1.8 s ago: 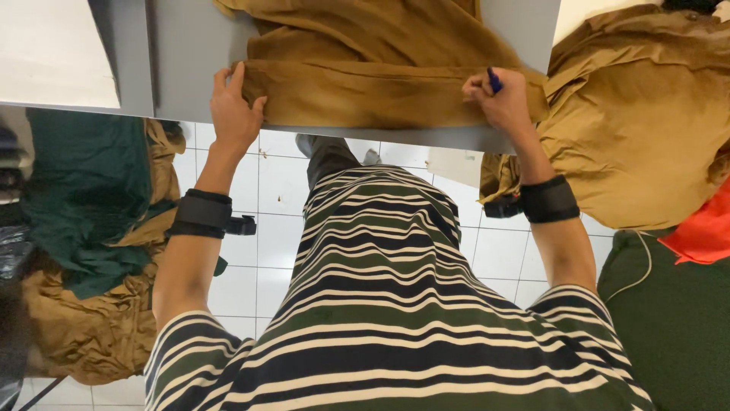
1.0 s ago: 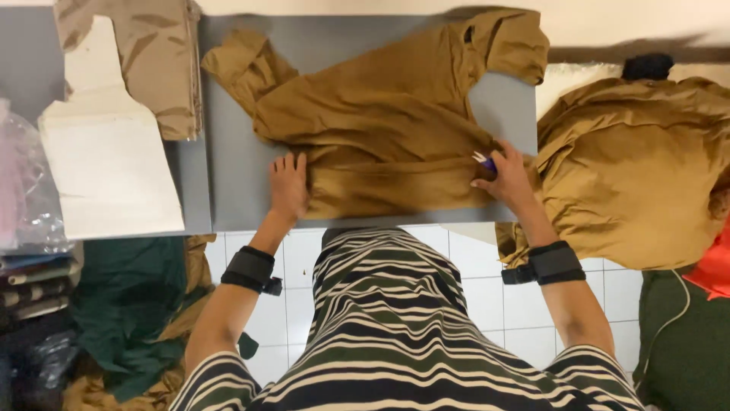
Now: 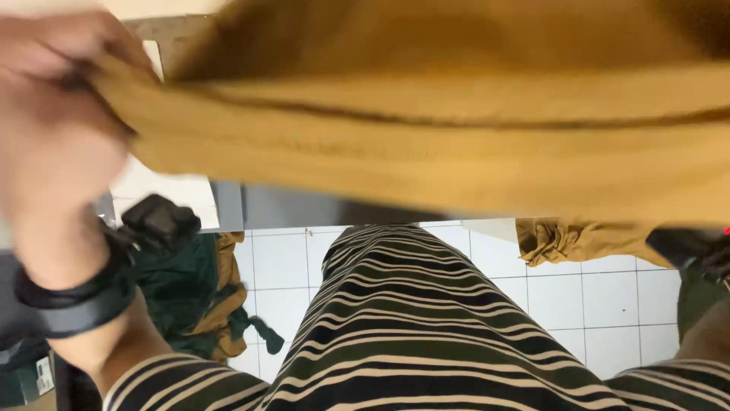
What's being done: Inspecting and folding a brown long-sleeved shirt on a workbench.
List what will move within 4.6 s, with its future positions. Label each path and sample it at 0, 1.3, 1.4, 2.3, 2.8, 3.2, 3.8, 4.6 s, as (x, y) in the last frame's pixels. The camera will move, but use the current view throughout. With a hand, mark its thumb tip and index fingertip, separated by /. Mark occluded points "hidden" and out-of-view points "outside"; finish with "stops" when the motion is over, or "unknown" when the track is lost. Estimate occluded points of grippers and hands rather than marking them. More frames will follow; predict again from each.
brown long-sleeved shirt: (422, 97) (408, 182) (409, 181) (410, 185) (410, 175) (410, 164) (409, 143) (408, 145)
blue thread snips: hidden (461, 72) (456, 53) (442, 47) stops
left hand: (116, 124)/(162, 117) (336, 191)/(329, 166) (336, 190)/(330, 168) (365, 181)/(362, 154) (381, 185)/(371, 131) (379, 166)/(370, 109) (340, 182)/(344, 167) (339, 154)/(327, 149)
right hand: (652, 158)/(696, 163) (469, 83)/(486, 60) (475, 92)/(488, 67) (458, 169)/(455, 147) (464, 140)/(448, 105) (462, 136)/(451, 95) (464, 188)/(460, 166) (502, 134)/(498, 124)

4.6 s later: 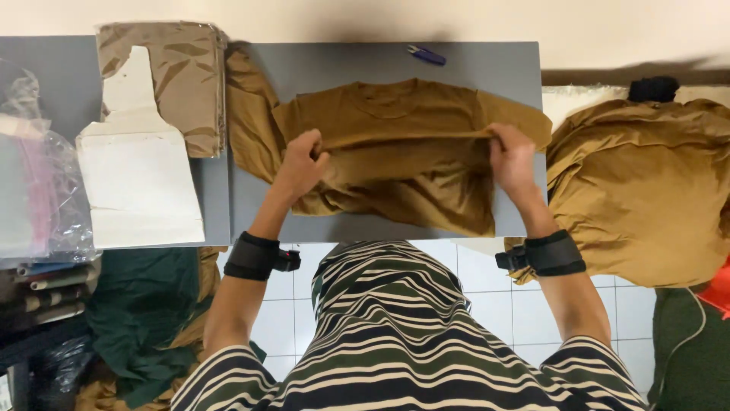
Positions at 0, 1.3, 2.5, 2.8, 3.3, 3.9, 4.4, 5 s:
brown long-sleeved shirt: (399, 148) (397, 163) (405, 156) (403, 148) (413, 147) (404, 166) stops
left hand: (329, 155)/(317, 149) (371, 188)/(373, 185) (343, 177)/(335, 173) (308, 144)/(302, 122) (308, 137)/(303, 115) (349, 219)/(359, 201) (357, 196)/(366, 169) (351, 202)/(356, 185)
right hand: (493, 141)/(489, 130) (472, 191)/(473, 186) (454, 195)/(470, 182) (510, 167)/(514, 143) (528, 152)/(545, 132) (447, 235)/(424, 208) (463, 203)/(457, 180) (457, 231)/(454, 203)

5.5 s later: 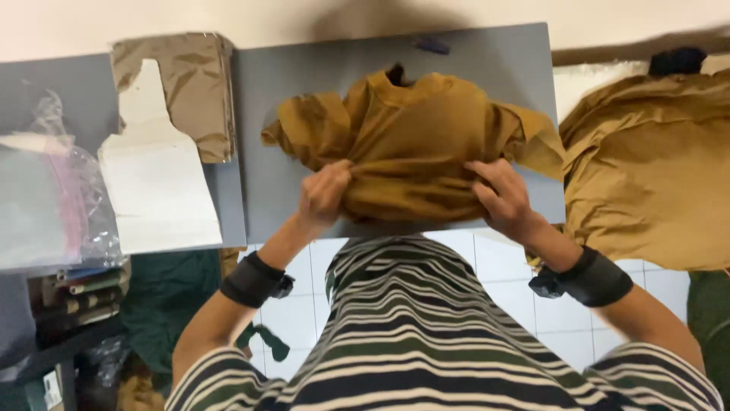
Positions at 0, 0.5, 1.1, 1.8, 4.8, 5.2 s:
brown long-sleeved shirt: (413, 148) (408, 145) (410, 188) (403, 168) hidden (418, 75)
left hand: (343, 180)/(341, 173) (347, 176)/(346, 167) (343, 164)/(356, 160) (377, 186)/(375, 158) unknown
right hand: (476, 187)/(479, 183) (464, 183)/(459, 171) (484, 146)/(461, 149) (437, 178)/(419, 152) unknown

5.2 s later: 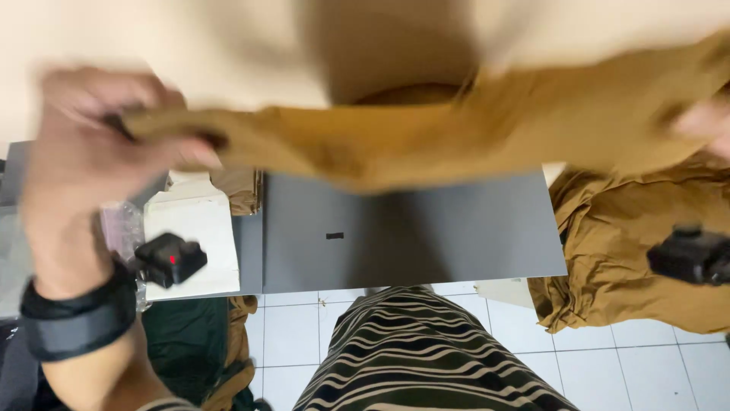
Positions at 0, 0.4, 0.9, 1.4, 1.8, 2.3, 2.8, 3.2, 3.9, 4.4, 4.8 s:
brown long-sleeved shirt: (416, 135) (400, 173) (406, 177) (406, 167) (407, 170) (403, 171) (400, 165) (397, 176) (386, 191) (387, 191) (392, 193)
left hand: (219, 169)/(213, 159) (307, 216)/(302, 209) (404, 214)/(385, 198) (370, 218)/(365, 212) (420, 233)/(410, 210) (417, 204)/(414, 205) (436, 207)/(431, 209) (410, 205)/(403, 201) (408, 210)/(400, 214) (426, 213)/(418, 218) (423, 212)/(408, 228)
right hand: (615, 182)/(590, 171) (444, 216)/(452, 214) (428, 235)/(440, 216) (440, 251)/(450, 246) (424, 263)/(417, 247) (433, 234)/(432, 224) (425, 215)/(416, 213) (429, 224)/(413, 220) (430, 236)/(427, 233) (430, 216)/(416, 216) (436, 234)/(425, 223)

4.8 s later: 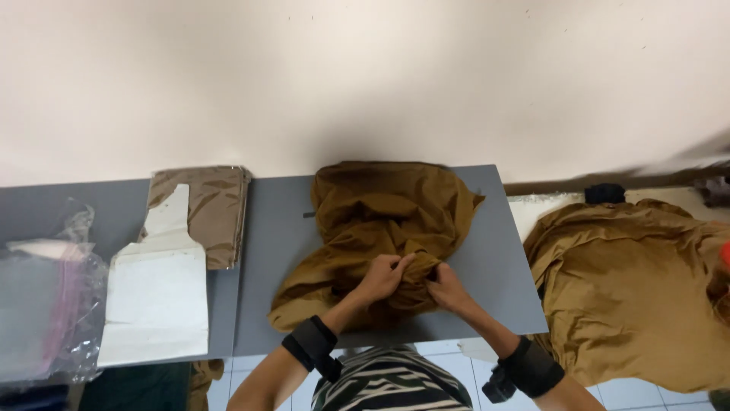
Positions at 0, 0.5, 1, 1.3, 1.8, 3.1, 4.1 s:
left hand: (412, 258)/(399, 274) (414, 260)/(405, 269) (391, 260)/(383, 257) (426, 296)/(408, 266) (422, 275)/(415, 271) (424, 271)/(417, 283) (348, 268)/(332, 247)
right hand: (426, 280)/(415, 269) (426, 279)/(412, 268) (427, 286)/(431, 283) (428, 282)/(432, 279) (425, 292)/(429, 289) (421, 293)/(417, 286) (450, 282)/(458, 283)

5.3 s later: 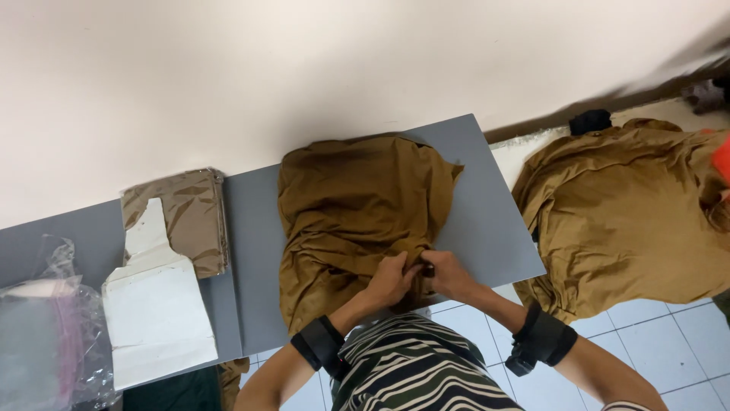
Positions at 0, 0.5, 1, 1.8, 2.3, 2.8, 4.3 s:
brown long-sleeved shirt: (363, 223) (364, 223) (366, 229) (359, 228) (352, 227) (348, 228) (347, 232)
left hand: (419, 266)/(409, 265) (413, 256)/(412, 257) (413, 258)/(414, 257) (350, 264)/(341, 244) (403, 248)/(404, 237) (376, 243)/(381, 231) (390, 270)/(395, 258)
right hand: (424, 277)/(425, 265) (427, 274)/(424, 268) (428, 264)/(427, 260) (487, 228)/(484, 220) (418, 243)/(443, 247) (427, 239)/(427, 239) (438, 229)/(433, 224)

